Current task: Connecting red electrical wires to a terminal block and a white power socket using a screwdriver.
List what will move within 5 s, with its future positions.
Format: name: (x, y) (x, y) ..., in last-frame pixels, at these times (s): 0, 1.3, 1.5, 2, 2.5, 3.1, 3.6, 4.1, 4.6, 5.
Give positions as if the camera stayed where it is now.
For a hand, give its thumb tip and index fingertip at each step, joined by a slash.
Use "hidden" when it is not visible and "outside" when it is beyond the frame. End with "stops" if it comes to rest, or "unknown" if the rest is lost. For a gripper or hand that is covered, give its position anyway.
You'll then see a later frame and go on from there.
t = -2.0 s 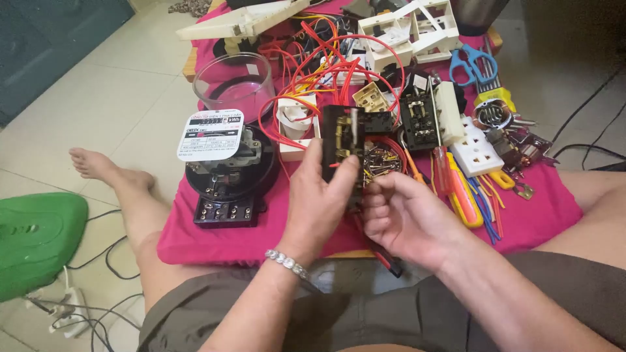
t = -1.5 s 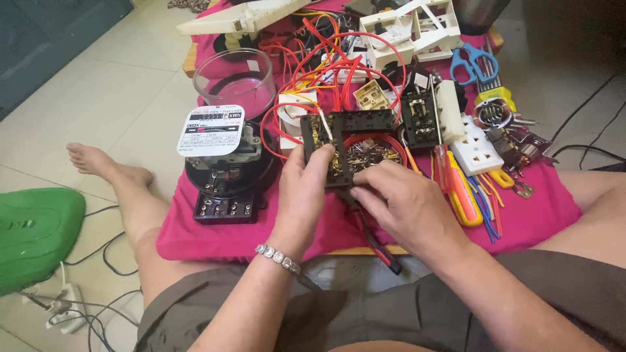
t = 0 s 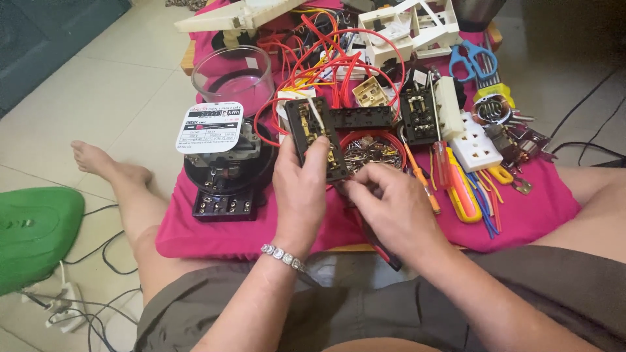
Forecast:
black socket block with brass terminals: (316, 139) (315, 139) (315, 136) (307, 137) (306, 133) (303, 140) (294, 135) (295, 133) (291, 134) (290, 135)
long red electrical wire: (255, 120) (255, 111) (254, 108) (255, 114) (254, 108) (254, 122) (252, 123) stops
left hand: (329, 138)/(325, 148) (331, 144)/(323, 148) (332, 145)/(322, 147) (320, 139)/(314, 148) (321, 140)/(315, 149) (311, 137)/(309, 156) (305, 129)/(307, 147) (303, 128)/(304, 147) (299, 128)/(300, 144) (298, 128)/(300, 145)
right hand: (350, 189)/(350, 195) (347, 195)/(341, 208) (343, 191)/(338, 201) (345, 191)/(336, 191) (345, 183)/(341, 192) (342, 191)/(342, 192) (339, 179)/(333, 188) (340, 185)/(338, 198) (349, 177)/(345, 175) (359, 175)/(353, 176)

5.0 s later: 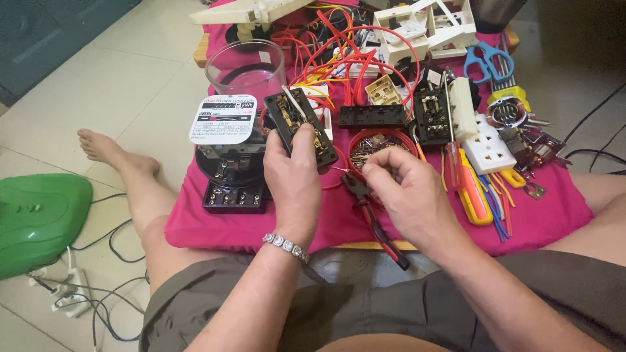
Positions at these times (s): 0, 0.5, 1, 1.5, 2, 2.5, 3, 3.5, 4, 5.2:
black socket block with brass terminals: (301, 129) (304, 130) (331, 129) (339, 133) (322, 142) (325, 142) (335, 141) (349, 148) (387, 130) (355, 132)
long red electrical wire: (262, 119) (265, 120) (279, 126) (286, 135) (286, 137) (286, 139) (284, 139) (279, 134) (278, 121) (264, 100)
left hand: (309, 123)/(310, 140) (309, 122)/(310, 134) (329, 118)/(334, 124) (319, 126)/(355, 132) (305, 140)/(329, 143) (308, 134)/(317, 160) (317, 130)/(337, 149) (323, 122)/(345, 151) (382, 161)/(366, 137) (351, 146)/(344, 154)
right hand: (369, 172)/(362, 173) (377, 175)/(373, 161) (357, 168)/(360, 160) (395, 131)/(393, 124) (352, 151)/(345, 148) (353, 154)/(344, 149) (361, 154)/(361, 143) (376, 147)/(370, 134) (407, 132)/(404, 129) (360, 159)/(363, 136)

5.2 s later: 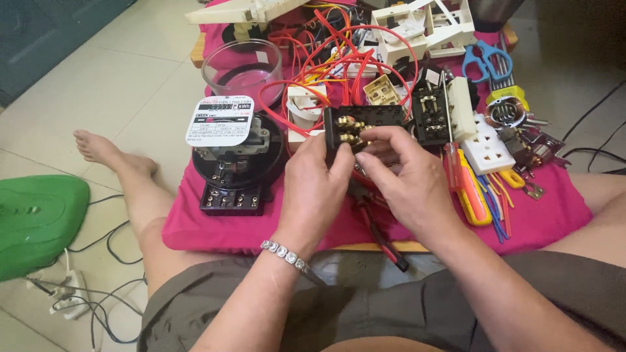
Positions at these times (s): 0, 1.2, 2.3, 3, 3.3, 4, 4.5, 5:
black socket block with brass terminals: (354, 132) (356, 127) (362, 127) (358, 127) (366, 134) (362, 136) (361, 138) (367, 144)
long red electrical wire: (262, 101) (263, 112) (264, 109) (263, 109) (263, 109) (266, 113) stops
left hand: (350, 146)/(343, 154) (348, 142)/(342, 141) (352, 143)/(346, 143) (345, 145)/(343, 139) (354, 147)/(348, 149) (351, 146)/(350, 156) (353, 147)/(351, 163) (367, 154)/(358, 160)
right hand: (358, 159)/(362, 136) (377, 149)/(375, 152) (390, 138)/(394, 157) (385, 149)/(385, 153) (381, 157)/(374, 164) (381, 156)/(379, 146) (385, 148)/(382, 143) (384, 147)/(381, 144)

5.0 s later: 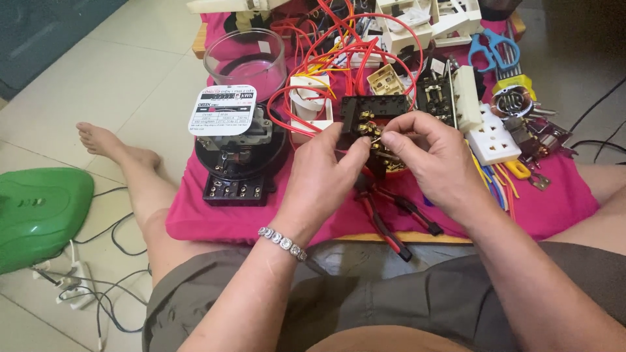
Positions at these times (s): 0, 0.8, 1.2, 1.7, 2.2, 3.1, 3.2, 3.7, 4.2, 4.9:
black socket block with brass terminals: (370, 134) (372, 135) (374, 134) (369, 132) (370, 131) (381, 117) (381, 119) (377, 113) (374, 116) (371, 120)
long red electrical wire: (268, 105) (267, 104) (268, 103) (267, 105) (268, 104) (266, 92) (266, 94) (266, 92) (267, 98) (272, 104)
left hand: (369, 144)/(360, 151) (370, 148)/(364, 145) (369, 146)/(365, 142) (361, 141)/(362, 139) (359, 138)/(357, 137) (380, 137)/(368, 126) (381, 140)/(365, 129) (380, 133)/(364, 120) (374, 136)/(357, 127) (352, 133)/(352, 122)
right hand: (387, 137)/(384, 134) (385, 135)/(383, 130) (383, 134)/(383, 130) (382, 140)/(381, 136) (382, 137)/(380, 133) (390, 139)/(389, 140) (388, 139)/(387, 140) (384, 130)/(386, 131) (378, 131)/(381, 133) (410, 125)/(402, 96)

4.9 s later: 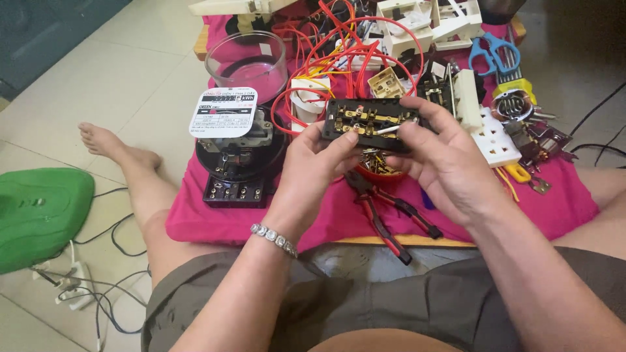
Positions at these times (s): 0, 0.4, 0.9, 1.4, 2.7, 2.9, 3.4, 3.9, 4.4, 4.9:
black socket block with brass terminals: (371, 124) (373, 122) (372, 125) (373, 134) (379, 148) (376, 139) (375, 137) (376, 134) (375, 135) (370, 137)
long red electrical wire: (272, 108) (273, 106) (274, 106) (275, 107) (278, 119) (277, 115) (277, 115) (275, 113) (276, 112) (276, 106)
left hand: (351, 137)/(352, 126) (355, 139)/(329, 114) (350, 141)/(353, 118) (351, 145)/(353, 132) (357, 157)/(356, 147) (355, 143)/(351, 125) (350, 142)/(345, 128) (357, 144)/(350, 131) (348, 140)/(346, 134) (340, 136)/(336, 135)
right hand: (409, 129)/(401, 101) (396, 136)/(404, 103) (393, 138)/(403, 104) (397, 137)/(401, 113) (403, 141)/(398, 127) (405, 138)/(406, 120) (407, 137)/(408, 117) (400, 141)/(407, 116) (393, 145)/(404, 119) (382, 148)/(399, 124)

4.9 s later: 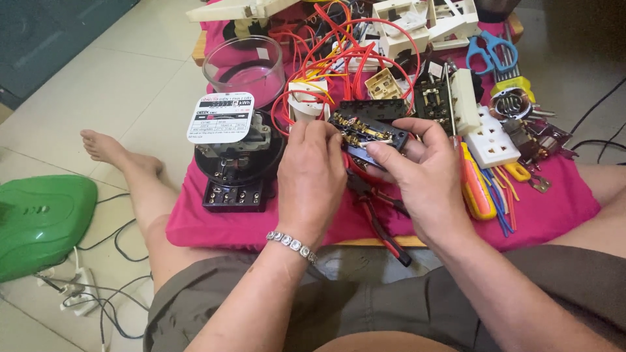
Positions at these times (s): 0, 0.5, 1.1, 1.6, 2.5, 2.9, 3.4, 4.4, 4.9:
black socket block with brass terminals: (367, 139) (361, 134) (358, 133) (356, 136) (362, 148) (363, 148) (359, 145) (355, 140) (346, 136)
long red electrical wire: (272, 110) (271, 108) (269, 108) (270, 108) (272, 109) (273, 109) (273, 108) (274, 90) (271, 90)
left hand: (336, 138)/(332, 138) (326, 139)/(331, 131) (336, 138)/(333, 131) (329, 141)/(323, 138) (330, 145)/(325, 141) (332, 144)/(327, 143) (328, 143)/(333, 144) (327, 141)/(329, 143) (320, 139)/(323, 136)
right hand: (378, 150)/(396, 126) (377, 150)/(392, 127) (374, 151)/(390, 126) (363, 155)/(383, 133) (361, 152)/(386, 146) (361, 162)/(388, 147) (364, 167)/(391, 146) (359, 172)/(385, 149) (356, 169)/(382, 145)

